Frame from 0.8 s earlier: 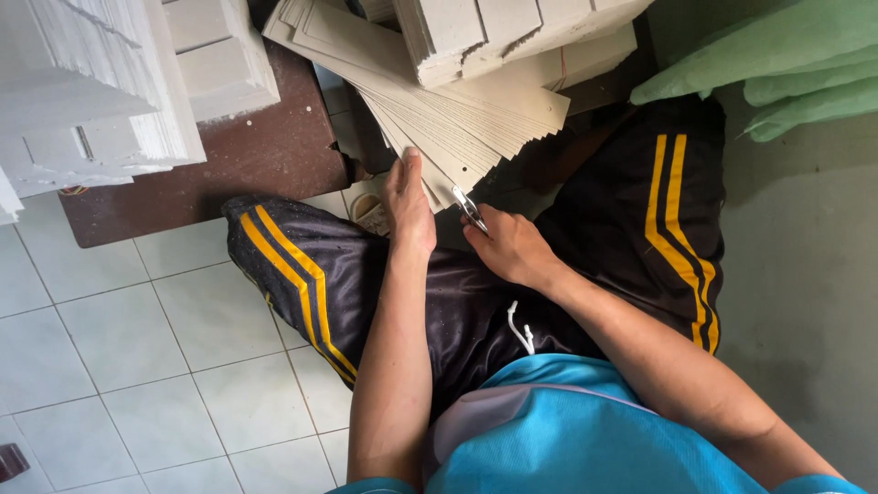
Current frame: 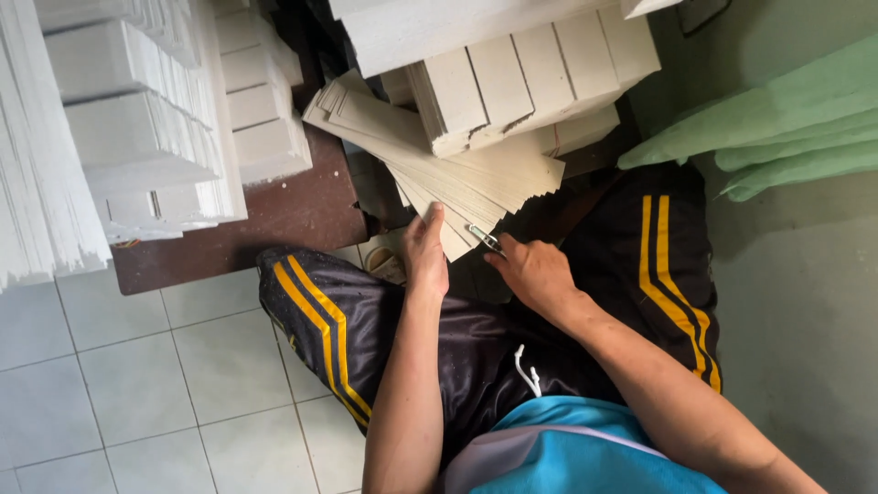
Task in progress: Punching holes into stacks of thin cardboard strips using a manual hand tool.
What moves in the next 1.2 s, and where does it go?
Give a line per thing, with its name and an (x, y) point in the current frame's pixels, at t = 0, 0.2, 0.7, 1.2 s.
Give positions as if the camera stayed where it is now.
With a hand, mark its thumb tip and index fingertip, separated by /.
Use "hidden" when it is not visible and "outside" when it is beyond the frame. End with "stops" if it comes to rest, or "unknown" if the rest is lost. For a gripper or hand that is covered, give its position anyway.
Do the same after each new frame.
metal hand hole punch: (486, 240) (488, 242) (477, 262) (473, 260)
right hand: (495, 262)/(505, 248) (494, 265)/(501, 258) (470, 275)/(487, 284) (468, 276)/(486, 283)

